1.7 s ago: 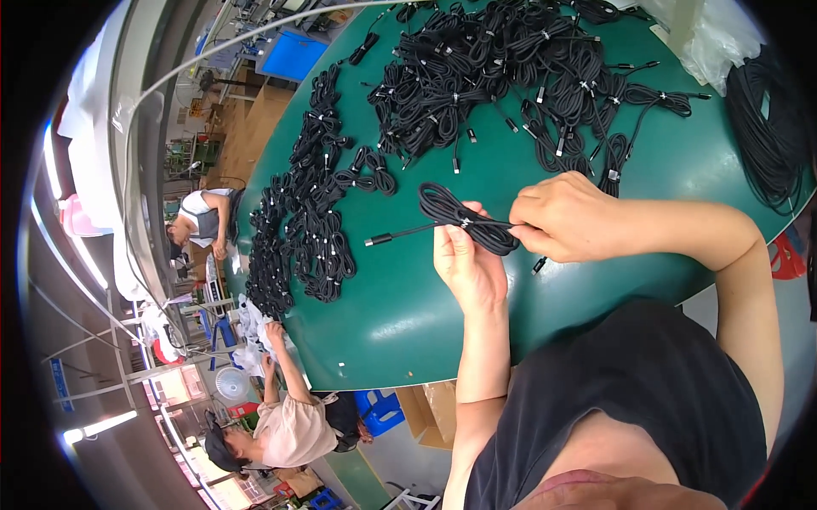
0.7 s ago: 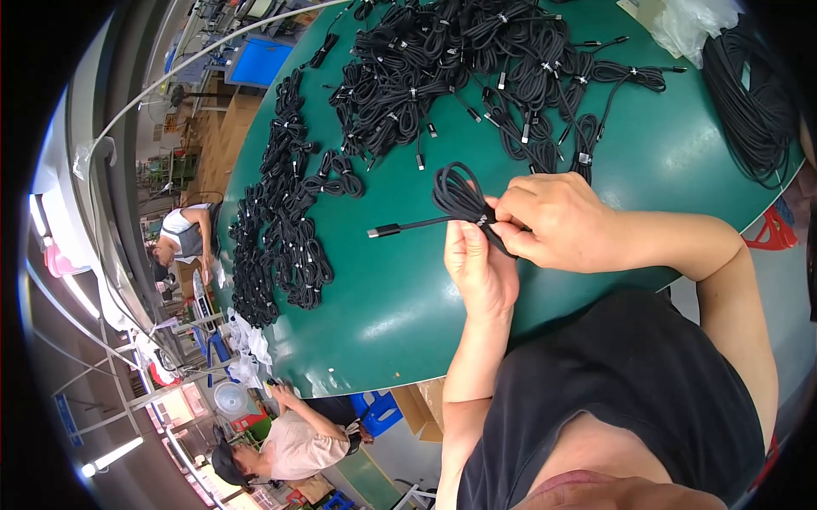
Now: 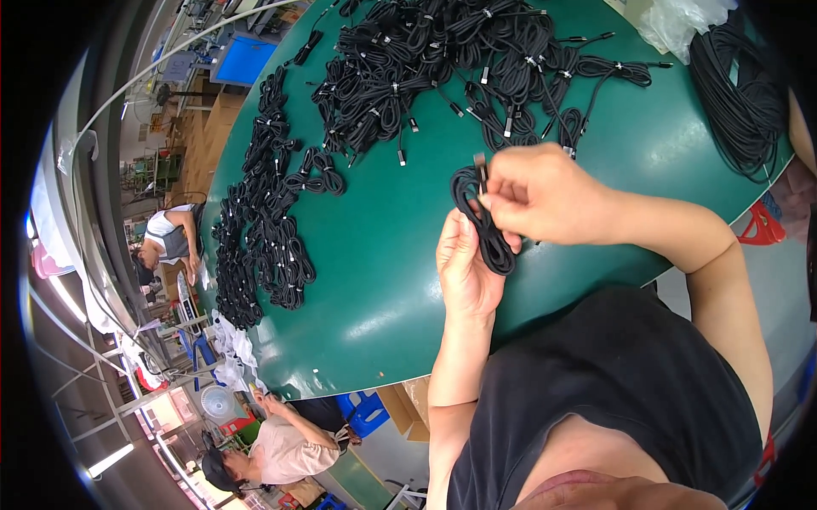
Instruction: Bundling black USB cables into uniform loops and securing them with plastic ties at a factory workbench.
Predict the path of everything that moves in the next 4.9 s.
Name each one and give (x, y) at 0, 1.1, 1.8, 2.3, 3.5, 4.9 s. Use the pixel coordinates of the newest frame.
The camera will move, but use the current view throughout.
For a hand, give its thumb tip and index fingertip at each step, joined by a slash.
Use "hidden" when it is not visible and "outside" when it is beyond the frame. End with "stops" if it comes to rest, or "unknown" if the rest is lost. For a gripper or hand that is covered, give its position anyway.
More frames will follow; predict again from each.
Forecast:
coiled black USB cable: (483, 222) (487, 226) (507, 221) (529, 223) (262, 351) (262, 351)
coiled black USB cable: hidden hidden hidden hidden (555, 308) (526, 186)
left hand: (463, 221)/(479, 205) (470, 220)/(480, 205) (523, 245)/(519, 219) (543, 244)/(550, 226) (437, 255)/(437, 242) (440, 269)/(440, 259)
right hand: (490, 210)/(504, 211) (498, 192)/(475, 177) (519, 185)/(499, 173) (489, 169)/(472, 172) (555, 368)/(540, 355) (530, 176)/(518, 174)

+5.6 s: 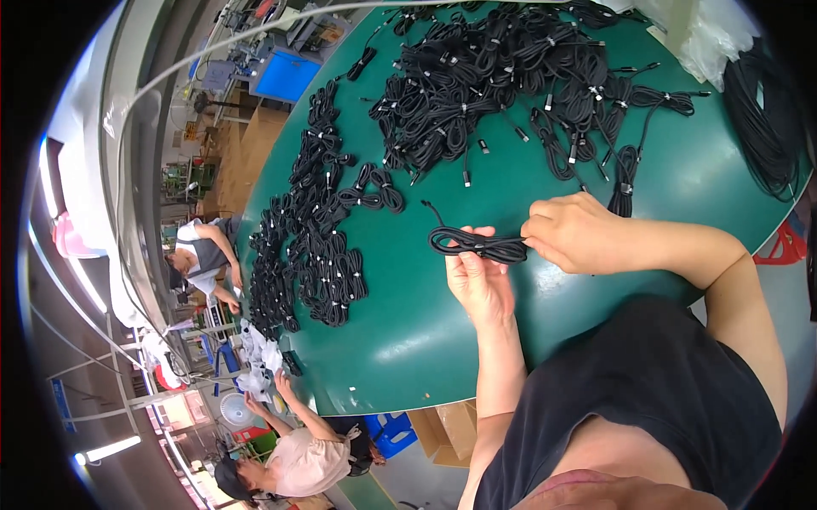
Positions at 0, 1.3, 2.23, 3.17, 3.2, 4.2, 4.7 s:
coiled black USB cable: (477, 244) (526, 238) (485, 249) (492, 240) (495, 241) (559, 220) (545, 213)
left hand: (461, 254)/(466, 231) (523, 246)/(533, 230) (486, 264)/(482, 233) (496, 257)/(494, 228) (496, 257)/(494, 228) (563, 248)/(542, 221) (544, 245)/(541, 219)
right hand: (532, 251)/(538, 242) (514, 228)/(509, 201) (538, 259)/(538, 238) (542, 251)/(544, 240) (542, 253)/(543, 242) (533, 143)/(522, 169) (529, 134)/(511, 164)

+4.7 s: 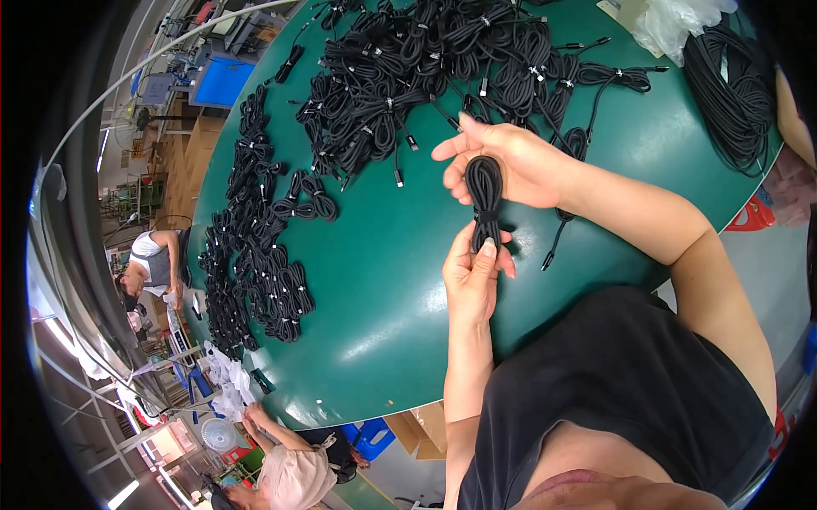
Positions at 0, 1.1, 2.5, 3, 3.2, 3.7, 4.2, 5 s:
coiled black USB cable: (485, 212) (463, 245) (474, 276) (327, 267) (312, 258) stops
coiled black USB cable: (476, 112) (476, 112) (476, 112) (492, 117) (463, 170) (465, 271) (475, 281) (485, 284)
left hand: (488, 243)/(483, 215) (461, 272)/(442, 250) (452, 295)/(468, 273) (326, 310)/(335, 283) (401, 269)/(413, 246) (462, 275)/(471, 238) (486, 283)/(483, 245) (461, 300)/(460, 250)
right hand: (461, 126)/(444, 160) (470, 216)/(464, 215) (466, 276)/(446, 245) (512, 160)/(506, 145) (495, 181)/(484, 167) (520, 247)/(514, 230) (516, 282)/(514, 269) (518, 286)/(488, 250)

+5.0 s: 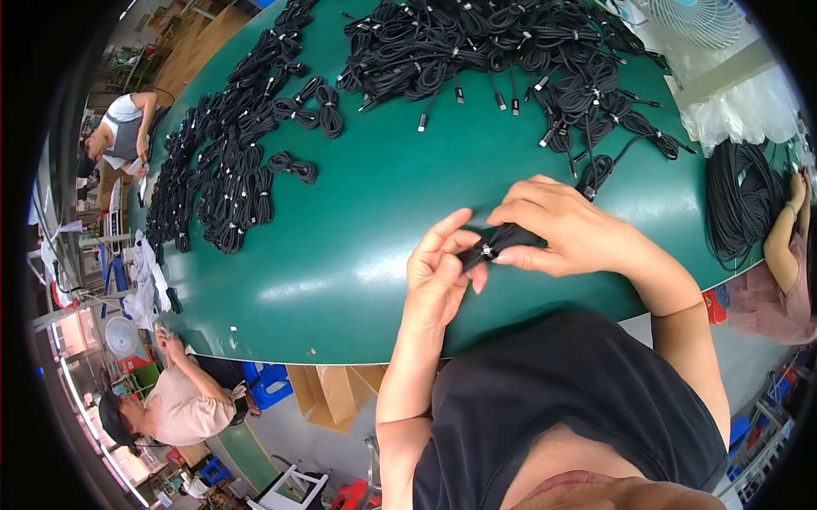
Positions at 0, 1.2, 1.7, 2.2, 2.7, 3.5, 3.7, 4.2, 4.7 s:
coiled black USB cable: (490, 249) (471, 238) (468, 235) (487, 231) (505, 227) (286, 204) stops
coiled black USB cable: (592, 181) (592, 181) (592, 181) (592, 181) (592, 181) (592, 181) (578, 191) (490, 234) (493, 242)
left hand: (454, 258)/(463, 211) (468, 247)/(447, 216) (467, 246)/(454, 217) (463, 238)/(456, 200) (467, 246)/(477, 219) (282, 252)/(307, 224) (346, 241)/(353, 221) (479, 238)/(498, 218) (490, 258)/(494, 229)
right hand: (512, 266)/(497, 219) (525, 249)/(531, 239) (522, 249)/(516, 227) (515, 246)/(510, 217) (530, 205)/(519, 197) (603, 185)/(594, 164) (607, 192)/(602, 176) (533, 271)/(529, 254) (532, 257)/(541, 254)

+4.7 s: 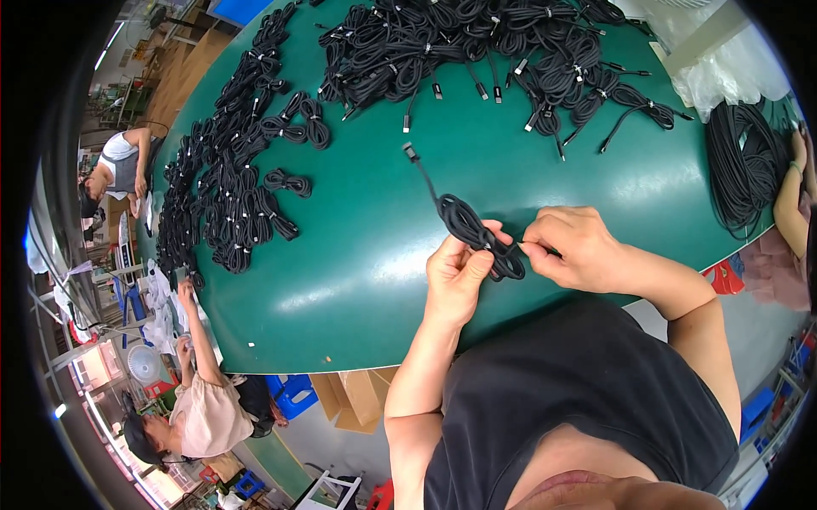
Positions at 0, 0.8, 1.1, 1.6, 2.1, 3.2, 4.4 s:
coiled black USB cable: (483, 238) (466, 232) (481, 233) (504, 246) (489, 236) (472, 221) (519, 237)
left hand: (485, 253)/(488, 223) (475, 244)/(474, 216) (484, 244)/(493, 223) (493, 252)/(515, 242) (451, 231)/(482, 214) (478, 233)/(468, 210) (516, 253)/(528, 231)
right hand: (530, 248)/(539, 243) (521, 251)/(529, 241) (516, 255)/(515, 237) (518, 210)/(524, 202) (504, 237)/(498, 208) (509, 239)/(520, 231) (493, 192)/(476, 175)

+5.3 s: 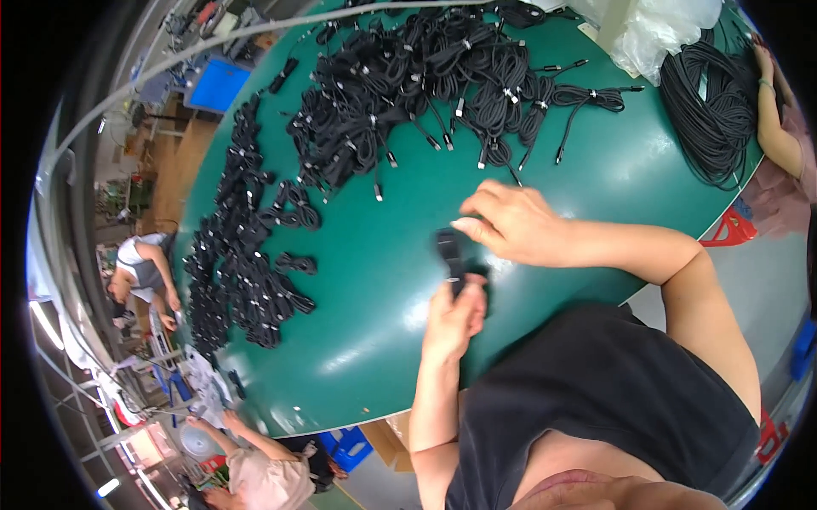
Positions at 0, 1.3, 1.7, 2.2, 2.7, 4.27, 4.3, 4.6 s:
coiled black USB cable: hidden (336, 220) (354, 223) (400, 220) (393, 209) (341, 212) (346, 209) (351, 209)
left hand: (471, 285)/(477, 280) (328, 231)/(328, 191) (355, 234)/(354, 192) (383, 220)/(409, 189) (333, 237)/(370, 183) (348, 213)/(340, 190) (345, 214)/(336, 191) (347, 216)/(344, 190)
right hand: (462, 224)/(474, 211) (406, 221)/(403, 210) (410, 227)/(408, 217) (387, 200)/(372, 143) (390, 159)/(385, 143) (417, 202)/(423, 189) stops

